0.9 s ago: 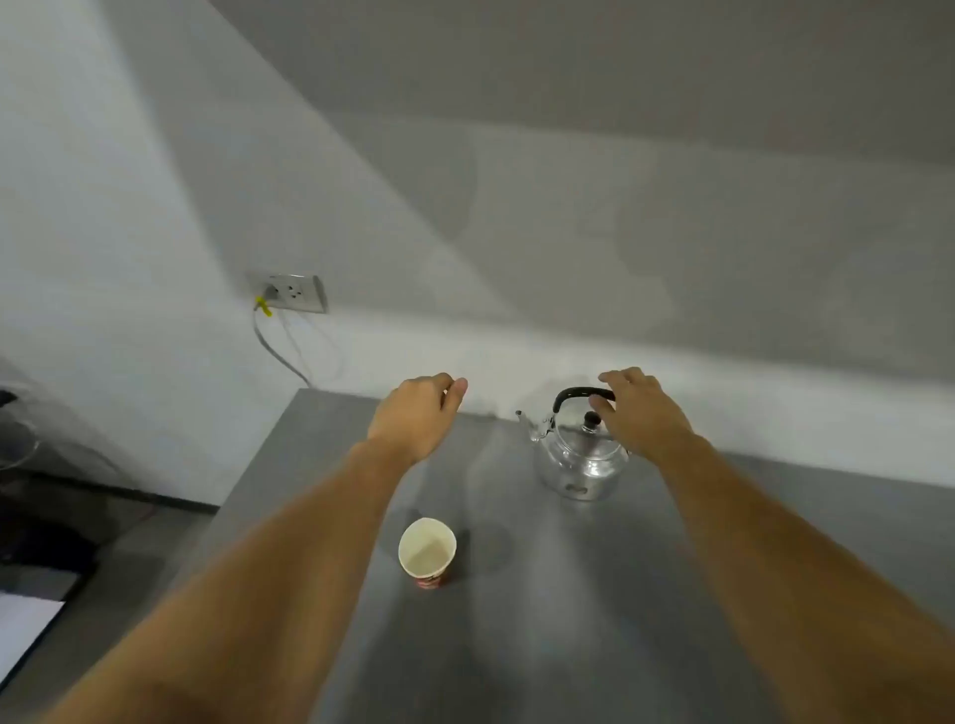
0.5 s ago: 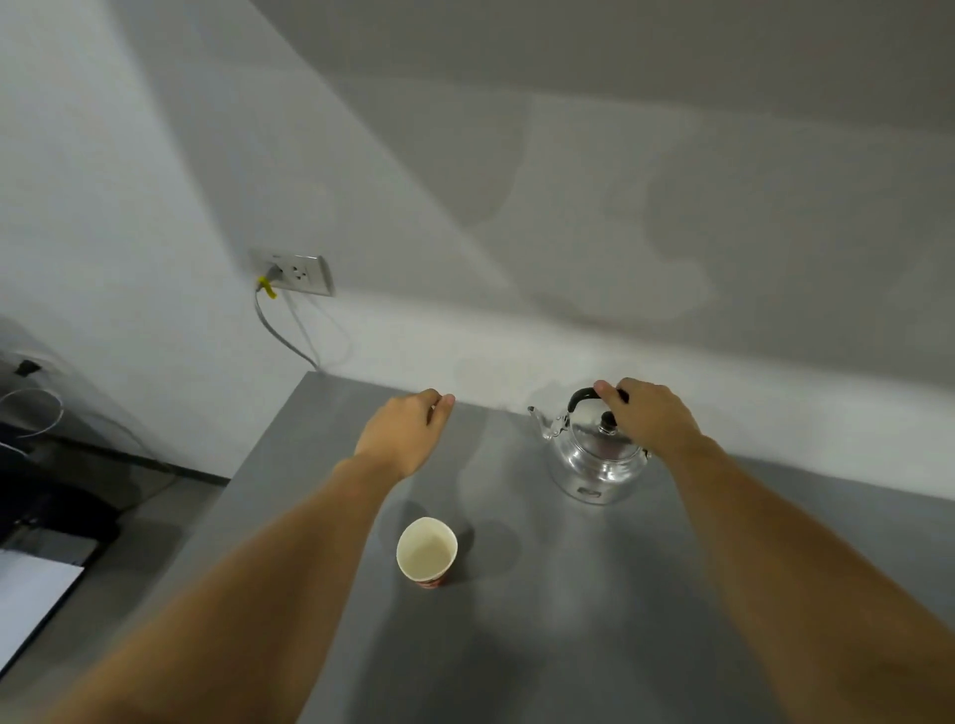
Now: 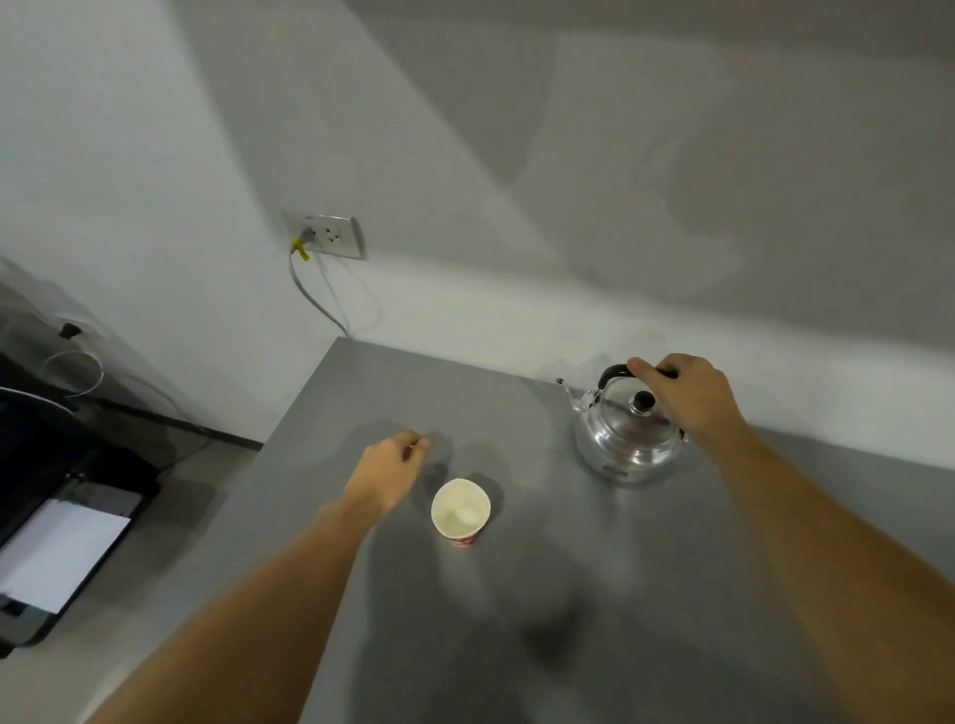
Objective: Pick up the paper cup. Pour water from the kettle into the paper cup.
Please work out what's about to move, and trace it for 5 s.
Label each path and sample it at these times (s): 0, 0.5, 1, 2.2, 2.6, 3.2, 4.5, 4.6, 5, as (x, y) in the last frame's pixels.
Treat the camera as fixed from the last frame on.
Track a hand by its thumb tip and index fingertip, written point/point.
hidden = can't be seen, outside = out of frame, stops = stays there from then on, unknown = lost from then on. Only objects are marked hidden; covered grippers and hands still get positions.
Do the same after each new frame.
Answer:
silver kettle with black handle: (630, 431) (601, 485) (566, 522) (570, 494) (570, 493) (577, 490) stops
left hand: (422, 441)/(428, 455) (409, 538)/(427, 506) (475, 552)/(455, 484) (477, 543)/(463, 494) stops
right hand: (632, 358)/(651, 389) (581, 404)/(614, 431) (519, 454)/(577, 475) (477, 456)/(513, 460) (474, 457)/(511, 463) (480, 454)/(514, 459) (478, 458)/(511, 464) (479, 456)/(512, 462) (477, 451)/(512, 453)

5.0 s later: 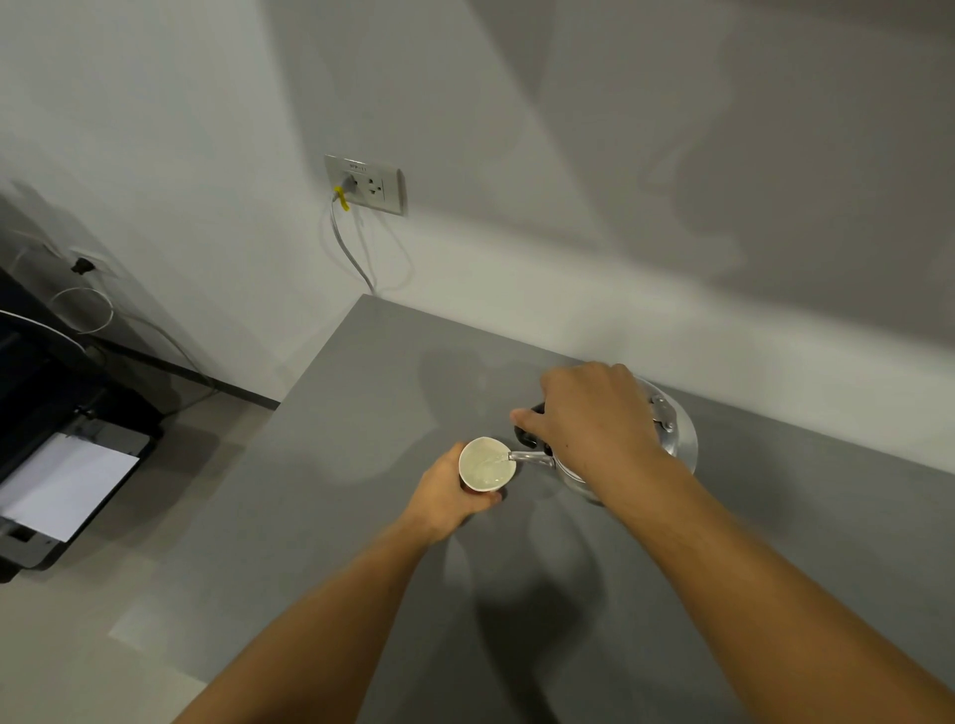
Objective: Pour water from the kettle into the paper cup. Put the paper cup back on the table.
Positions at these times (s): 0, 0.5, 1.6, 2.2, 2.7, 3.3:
silver kettle with black handle: (622, 445) (610, 474) (625, 510) (678, 474) (670, 390) (661, 388)
left hand: (507, 498)/(492, 452) (504, 502)/(491, 454) (508, 508)/(485, 460) (508, 406)/(499, 407) (535, 353)/(523, 362) (546, 347)/(536, 353)
right hand: (522, 406)/(557, 410) (544, 408)/(588, 426) (593, 419)/(628, 454) (673, 378)/(708, 427) (677, 316)/(694, 352) (669, 317)/(688, 349)

